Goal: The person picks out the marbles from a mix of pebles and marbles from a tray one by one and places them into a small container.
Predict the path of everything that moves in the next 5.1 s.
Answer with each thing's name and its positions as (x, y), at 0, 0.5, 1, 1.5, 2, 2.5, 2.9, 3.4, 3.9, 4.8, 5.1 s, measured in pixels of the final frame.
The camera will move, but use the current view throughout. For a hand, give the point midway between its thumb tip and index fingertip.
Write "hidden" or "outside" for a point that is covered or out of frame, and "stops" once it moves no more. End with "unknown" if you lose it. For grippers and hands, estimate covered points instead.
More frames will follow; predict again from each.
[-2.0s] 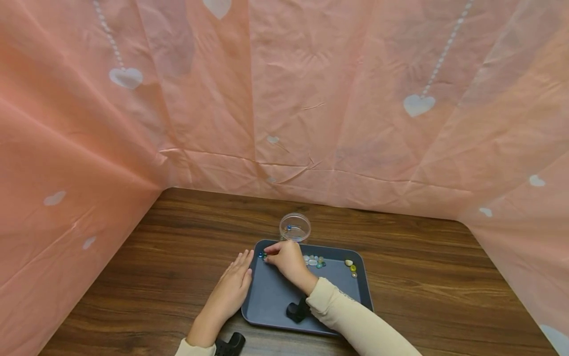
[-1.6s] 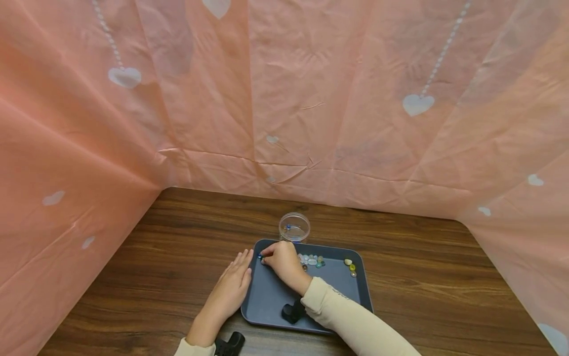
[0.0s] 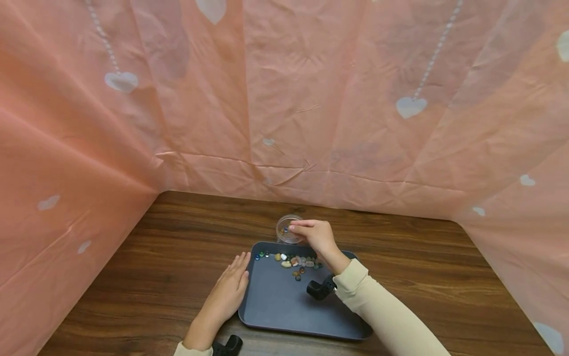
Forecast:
blue glass marble: (258, 257) (258, 257) (258, 257) (258, 257) (258, 257) (258, 257) (257, 258) (257, 261) (267, 254) (282, 230) (289, 223)
right hand: (296, 226) (298, 226) (297, 227) (278, 228) (269, 250) (264, 255) (260, 257) (260, 260) (271, 251) (289, 227) (295, 222)

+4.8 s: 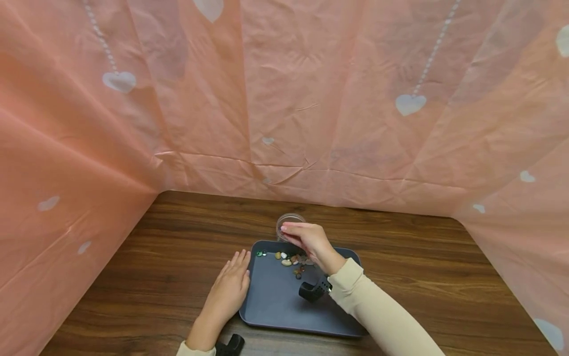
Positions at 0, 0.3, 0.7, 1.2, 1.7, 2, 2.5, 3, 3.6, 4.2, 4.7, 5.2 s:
pale clear marble: (264, 254) (264, 254) (264, 254) (264, 254) (264, 254) (264, 254) (264, 254) (262, 254) (259, 247) (277, 234) (288, 226) (291, 227)
right hand: (289, 226) (295, 221) (294, 226) (294, 226) (276, 234) (272, 248) (268, 252) (265, 254) (268, 245) (286, 232) (293, 225) (295, 225)

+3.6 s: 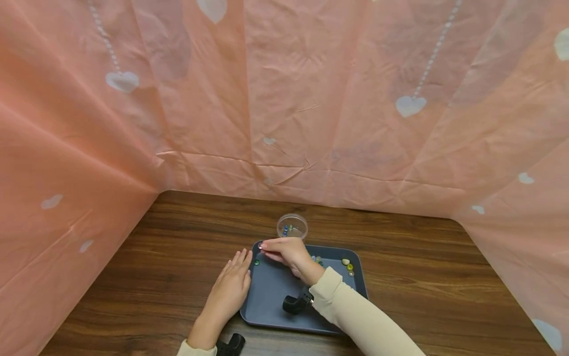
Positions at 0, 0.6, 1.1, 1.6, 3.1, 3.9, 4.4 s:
pale clear marble: (260, 246) (278, 234) (289, 226) (292, 227) hidden hidden hidden
green glass marble: (257, 263) (257, 263) (257, 263) (257, 263) (257, 263) (257, 263) (262, 253)
right hand: (269, 245) (287, 232) (294, 225) (296, 225) (272, 247) (265, 253) (264, 250)

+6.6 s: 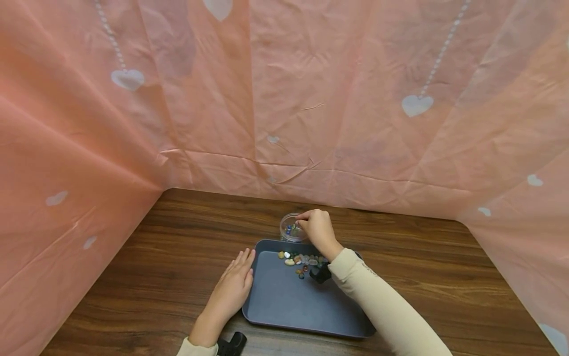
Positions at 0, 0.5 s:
right hand: (301, 220) (321, 222)

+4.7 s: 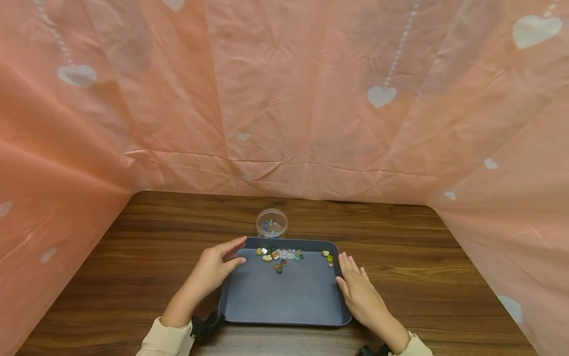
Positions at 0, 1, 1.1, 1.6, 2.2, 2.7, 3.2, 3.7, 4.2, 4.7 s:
amber brown marble: (283, 263) (283, 263) (283, 263) (285, 261) (278, 233) (270, 222) (271, 226) (270, 227) (268, 228) (266, 230)
left hand: (251, 249) (292, 260) (292, 262) (292, 265) (284, 234) (277, 223) (277, 226) (276, 224) (273, 237) (276, 250)

